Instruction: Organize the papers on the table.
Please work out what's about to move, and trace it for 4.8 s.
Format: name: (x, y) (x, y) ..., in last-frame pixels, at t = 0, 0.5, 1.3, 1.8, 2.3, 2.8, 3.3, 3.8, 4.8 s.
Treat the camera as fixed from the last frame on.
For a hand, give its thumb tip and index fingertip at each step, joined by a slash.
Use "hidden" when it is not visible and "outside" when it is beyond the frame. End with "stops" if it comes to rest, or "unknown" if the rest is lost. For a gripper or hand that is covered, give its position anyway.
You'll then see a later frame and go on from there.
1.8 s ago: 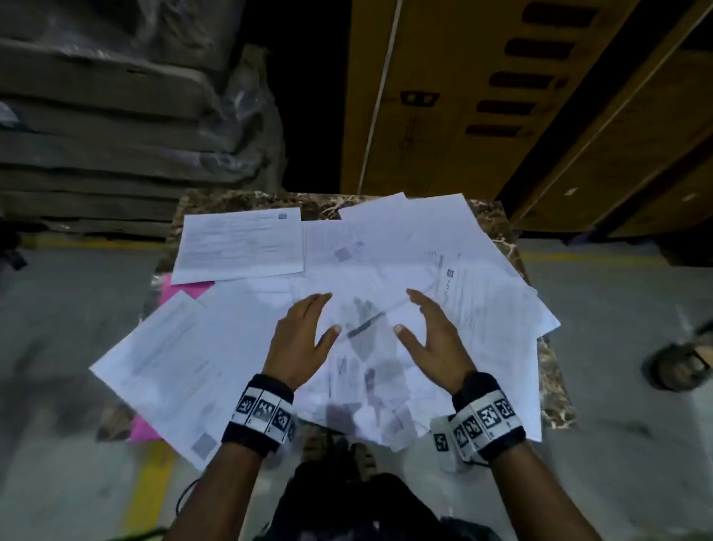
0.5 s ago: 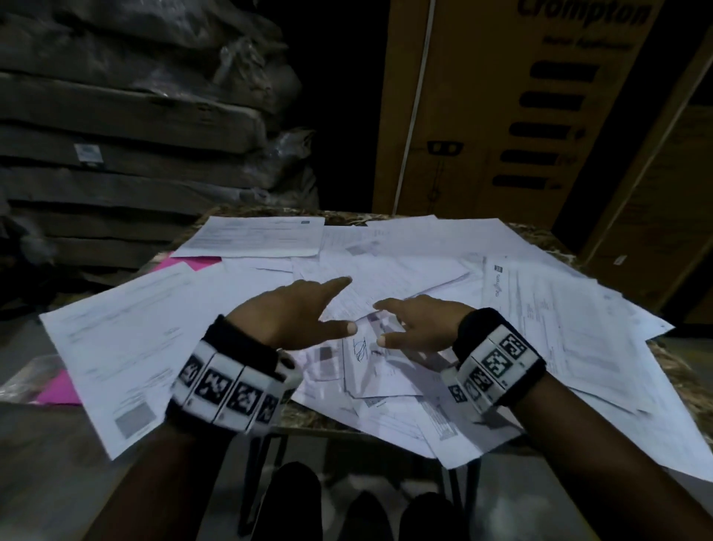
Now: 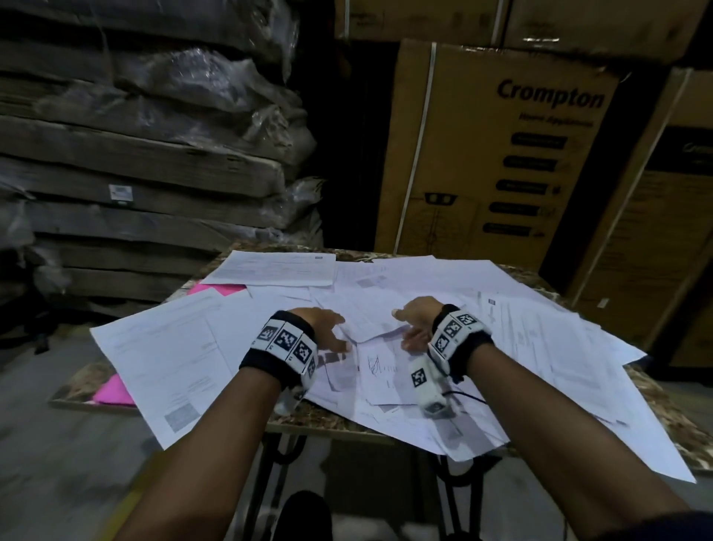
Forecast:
stack of white printed papers: (373, 309) (381, 303) (408, 310) (386, 367) (413, 351) (400, 361) (406, 361) (403, 365) (406, 371)
white form with corner logo: (546, 351) (546, 351) (546, 351) (546, 351) (530, 347) (537, 348) (541, 349) (498, 265) (406, 357)
left hand: (351, 347)/(341, 316) (344, 344)/(337, 313) (346, 301)/(324, 276) (346, 372)/(352, 349) (374, 353)/(380, 339) (376, 368)/(371, 346) (377, 370)/(374, 345) (369, 370)/(373, 346) (378, 358)/(363, 336)
right hand: (395, 314)/(405, 324) (391, 312)/(392, 312) (475, 342)/(468, 319) (483, 365)/(479, 351) (554, 374)/(575, 366) (578, 391)/(589, 373) (613, 382)/(612, 359) (579, 313)/(590, 286) (468, 395)/(474, 373)

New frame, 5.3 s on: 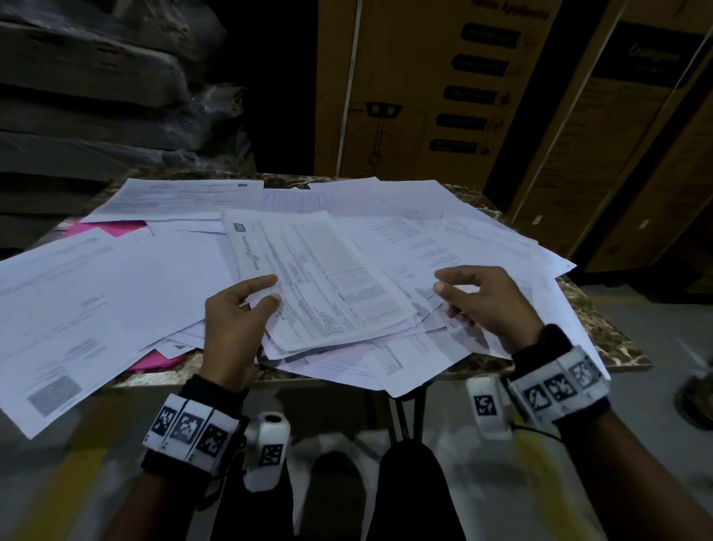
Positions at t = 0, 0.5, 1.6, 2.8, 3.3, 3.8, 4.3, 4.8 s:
stack of white printed papers: (321, 288) (316, 291) (319, 293) (324, 294) (328, 307) (335, 303) (339, 301) (348, 301)
white form with corner logo: (317, 279) (312, 282) (316, 286) (323, 291) (324, 302) hidden hidden hidden
white printed sheets with text blocks: (401, 251) (401, 251) (405, 250) (430, 134) (389, 179) (353, 268) (342, 289) (345, 294)
left hand: (277, 297)/(277, 280) (272, 297)/(272, 278) (276, 299)/(277, 280) (282, 302)/(284, 280) (292, 306)/(288, 276) (283, 294)/(275, 266) (302, 307)/(289, 269) (310, 313)/(310, 292)
right hand: (435, 286)/(436, 279) (445, 266)/(465, 246) (468, 257)/(452, 256) (530, 164)/(522, 142) (492, 206)/(481, 190) (438, 271)/(431, 260) (411, 312)/(405, 279) (496, 302)/(516, 295)

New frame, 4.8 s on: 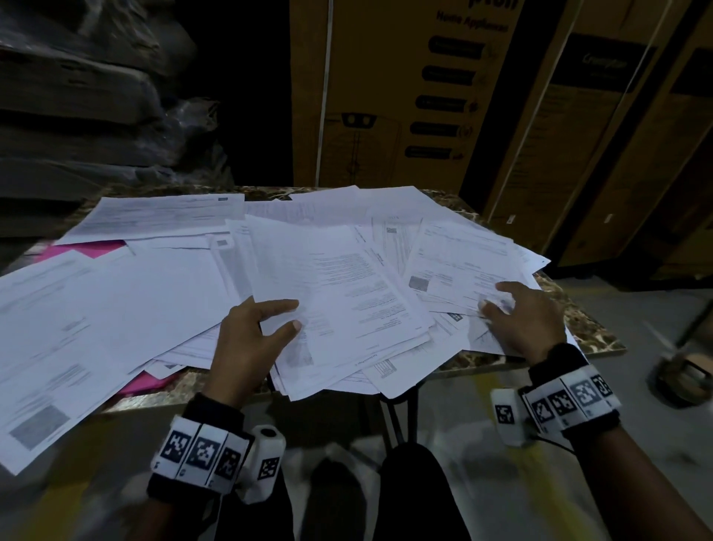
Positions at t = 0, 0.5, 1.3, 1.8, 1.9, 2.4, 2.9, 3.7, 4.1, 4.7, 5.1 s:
stack of white printed papers: (334, 307) (335, 306) (341, 307) (336, 321) (333, 320) (325, 312) (324, 299) (322, 303) (325, 304) (336, 297) (344, 324)
white printed sheets with text blocks: (334, 299) (335, 300) (341, 300) (330, 315) (323, 313) hidden hidden hidden hidden hidden hidden
white invoice with QR code: (466, 268) (454, 273) (489, 236) (426, 207) (398, 236) (324, 321) (323, 303) (323, 309) (323, 310) (343, 305) (363, 345)
left hand: (297, 322)/(296, 301) (299, 323)/(295, 296) (298, 325)/(295, 297) (296, 324)/(288, 284) (289, 307)/(277, 270) (302, 307)/(288, 269) (285, 321)/(286, 283) (276, 320)/(275, 278) (279, 320)/(277, 278) (288, 323)/(290, 275) (307, 316)/(298, 269)
right hand: (474, 299)/(491, 291) (494, 315)/(488, 295) (523, 254)/(512, 241) (501, 234)/(503, 214) (469, 260)/(471, 244) (396, 319)/(400, 306) (438, 299)/(440, 295) (457, 304)/(479, 287) (457, 304)/(470, 287) (424, 284)/(433, 266) (396, 316)/(388, 275)

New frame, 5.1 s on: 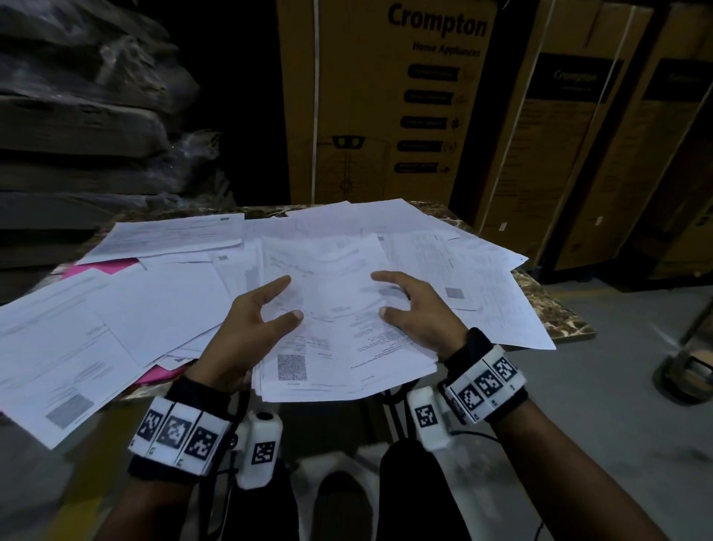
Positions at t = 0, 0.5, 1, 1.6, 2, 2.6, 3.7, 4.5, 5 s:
stack of white printed papers: (334, 318) (335, 224) (332, 223) (330, 213) (333, 316) (313, 295) (353, 267) (386, 255) (408, 273)
white invoice with QR code: (334, 318) (335, 224) (332, 223) (330, 213) (333, 316) (313, 295) (353, 267) (386, 255) (408, 273)
left hand: (300, 310)/(291, 271) (294, 280)/(296, 239) (300, 310)/(305, 279) (258, 274)/(248, 238) (267, 278)/(259, 256) (234, 299)/(229, 279) (293, 306)/(296, 288) (370, 315)/(365, 285) (377, 289)/(389, 264)
right hand: (381, 309)/(372, 273) (383, 265)/(369, 244) (374, 297)/(354, 273) (420, 250)/(381, 231) (411, 289)/(377, 296) (427, 281)/(420, 270) (412, 302)/(406, 286) (442, 294)/(453, 266) (482, 310)/(475, 285)

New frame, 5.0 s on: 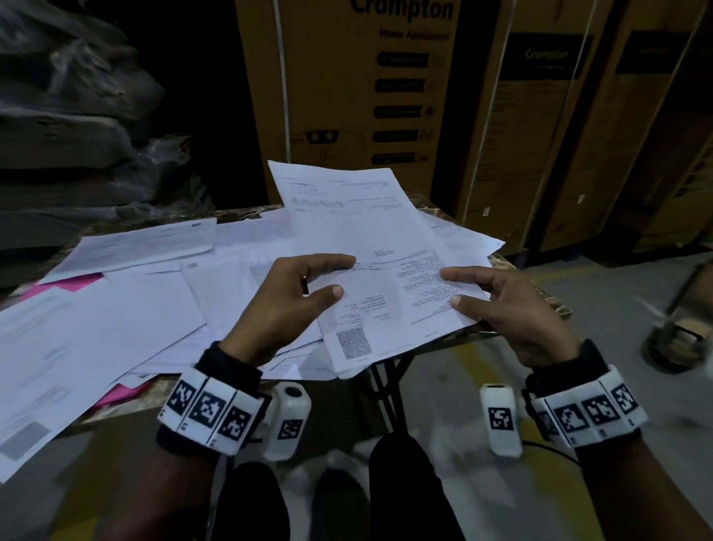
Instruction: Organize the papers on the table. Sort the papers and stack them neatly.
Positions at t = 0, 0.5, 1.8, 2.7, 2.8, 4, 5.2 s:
stack of white printed papers: (373, 268) (482, 212) (514, 216) (470, 276) (469, 277) (483, 285) (483, 285)
white invoice with QR code: (373, 268) (482, 212) (514, 216) (470, 276) (469, 277) (483, 285) (483, 285)
signed white sheets with QR code: (239, 296) (239, 296) (239, 296) (239, 296) (239, 296) (239, 296) (269, 258)
left hand: (341, 287)/(352, 260) (430, 223)/(409, 189) (475, 312)/(477, 290) (459, 340)/(441, 337) (450, 352)/(433, 339) (261, 370)/(250, 339) (188, 319)/(189, 287)
right hand: (452, 299)/(444, 274) (538, 275)/(531, 249) (555, 294)/(556, 272) (547, 298)/(531, 278) (543, 300)/(525, 279) (363, 342)/(352, 319) (338, 300)/(333, 283)

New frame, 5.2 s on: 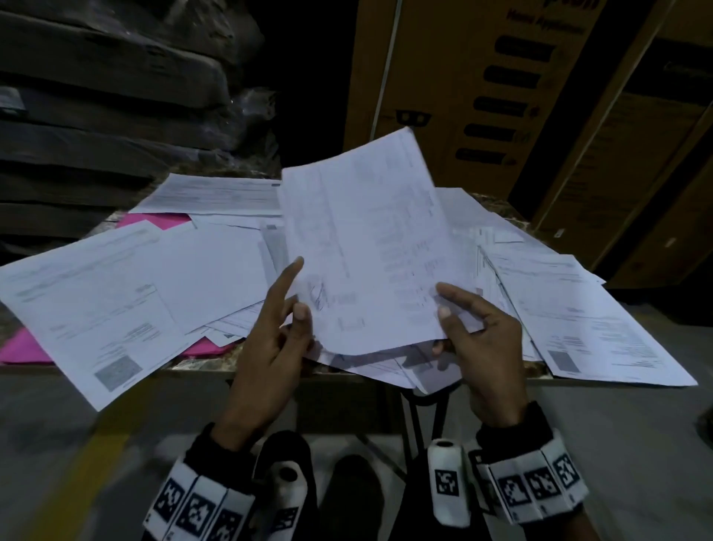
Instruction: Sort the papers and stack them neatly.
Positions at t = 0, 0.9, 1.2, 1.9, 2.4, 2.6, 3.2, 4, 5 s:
signed white sheets with QR code: (373, 245) (298, 316) (300, 321) (306, 325) (302, 321) (302, 326) (316, 344) (284, 343) (269, 291)
densely printed white form: hidden (356, 259) (353, 263) (391, 215) (391, 179) (365, 207) (353, 215) (321, 321) (276, 273)
left hand: (302, 299)/(303, 262) (262, 345)/(267, 320) (258, 347)/(262, 320) (262, 344)/(263, 313) (260, 347)/(259, 315) (261, 350)/(263, 317) (289, 344)/(291, 313) (270, 312)/(262, 285) (246, 302)/(245, 284)
right hand: (442, 310)/(440, 289) (407, 282)/(406, 274) (397, 304)/(395, 292) (478, 256)/(470, 235) (507, 254)/(502, 229) (498, 250)/(488, 219) (473, 189)/(460, 160) (407, 341)/(408, 326) (387, 248)/(393, 242)

